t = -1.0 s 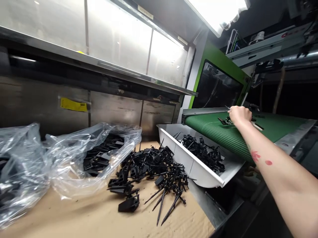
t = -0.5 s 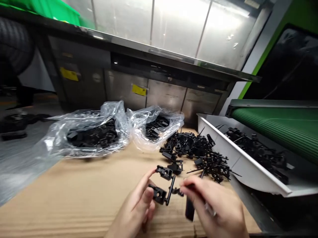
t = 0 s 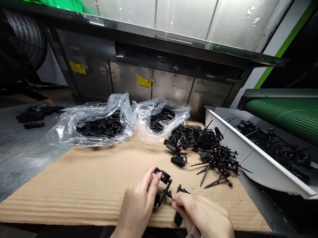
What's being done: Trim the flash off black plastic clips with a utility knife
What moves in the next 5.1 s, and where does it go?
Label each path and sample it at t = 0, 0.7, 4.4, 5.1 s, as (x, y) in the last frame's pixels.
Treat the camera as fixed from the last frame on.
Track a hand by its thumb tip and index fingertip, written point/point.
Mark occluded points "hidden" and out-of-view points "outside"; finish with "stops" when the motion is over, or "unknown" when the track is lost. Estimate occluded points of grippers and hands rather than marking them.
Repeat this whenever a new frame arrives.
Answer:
metal utility knife: (195, 231) (227, 208) hidden (195, 203)
black plastic runner: (166, 191) (188, 188) hidden hidden
narrow black plastic clip: (162, 175) (151, 168) stops
wide black clip with round hole: (157, 199) hidden (136, 173) (136, 173)
long black plastic clip: (179, 216) (190, 214) hidden hidden
left hand: (158, 175)/(159, 167) (161, 175)/(151, 155) unknown
right hand: (179, 203)/(171, 204) (206, 189)/(204, 191) unknown

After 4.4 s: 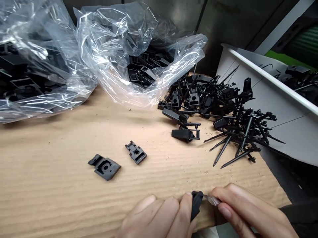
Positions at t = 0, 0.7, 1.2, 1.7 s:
metal utility knife: hidden (209, 195) (222, 203) (211, 202)

